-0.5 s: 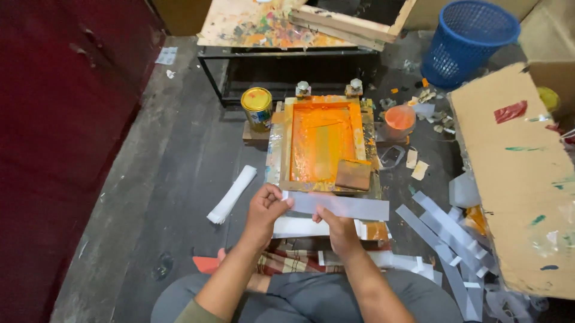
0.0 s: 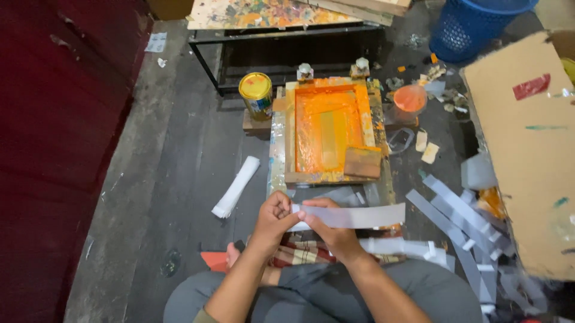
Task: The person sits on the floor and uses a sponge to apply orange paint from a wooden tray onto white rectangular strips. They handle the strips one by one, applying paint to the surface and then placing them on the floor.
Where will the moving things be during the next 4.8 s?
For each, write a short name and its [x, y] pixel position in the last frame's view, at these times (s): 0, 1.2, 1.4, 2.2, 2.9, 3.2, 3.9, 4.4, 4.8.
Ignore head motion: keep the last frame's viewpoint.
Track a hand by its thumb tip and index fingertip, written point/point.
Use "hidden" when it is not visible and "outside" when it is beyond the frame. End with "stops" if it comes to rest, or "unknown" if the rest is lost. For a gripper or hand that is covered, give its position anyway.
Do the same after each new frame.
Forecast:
translucent white strip: [349, 217] [292, 191] [291, 189] [282, 202] [283, 198] [282, 192] [303, 190] [310, 192] [319, 194]
left hand: [303, 212]/[286, 210] [250, 182]/[236, 178] [249, 182]/[242, 174] [305, 207]/[300, 190] [284, 195]/[279, 185] [270, 189]/[265, 180] [265, 186]/[261, 181] [272, 188]/[268, 184] [280, 190]/[274, 186]
right hand: [304, 217]/[303, 203] [336, 192]/[335, 181] [338, 192]/[335, 182] [309, 214]/[312, 194] [316, 204]/[319, 199] [328, 197]/[329, 197] [351, 189]/[350, 188] [334, 200]/[337, 197] [326, 213]/[332, 203]

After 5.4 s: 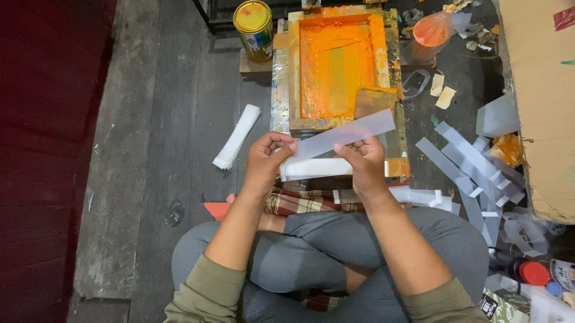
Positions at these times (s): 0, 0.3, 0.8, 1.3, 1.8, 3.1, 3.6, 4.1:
translucent white strip: [338, 137] [341, 134] [342, 139] [338, 142] [328, 148] [331, 154] [330, 110] [330, 110]
wooden screen frame with orange paint: [339, 67] [339, 67] [339, 67] [339, 67] [339, 67] [339, 41] stops
wooden squeegee: [375, 102] [375, 102] [375, 102] [375, 102] [375, 102] [389, 54] [394, 43] [392, 45]
left hand: [296, 146]/[292, 138] [306, 156]/[302, 146] [324, 179]/[327, 164] [324, 183]/[329, 167] [319, 181]/[323, 158] [320, 173]/[324, 153] [322, 137]/[313, 122] [339, 158]/[332, 135]
right hand: [335, 147]/[345, 133] [343, 139]/[355, 126] [346, 138]/[358, 122] [346, 140]/[355, 120] [340, 138]/[333, 123] [366, 88]/[380, 57] [367, 78]/[381, 49] [369, 81]/[383, 51]

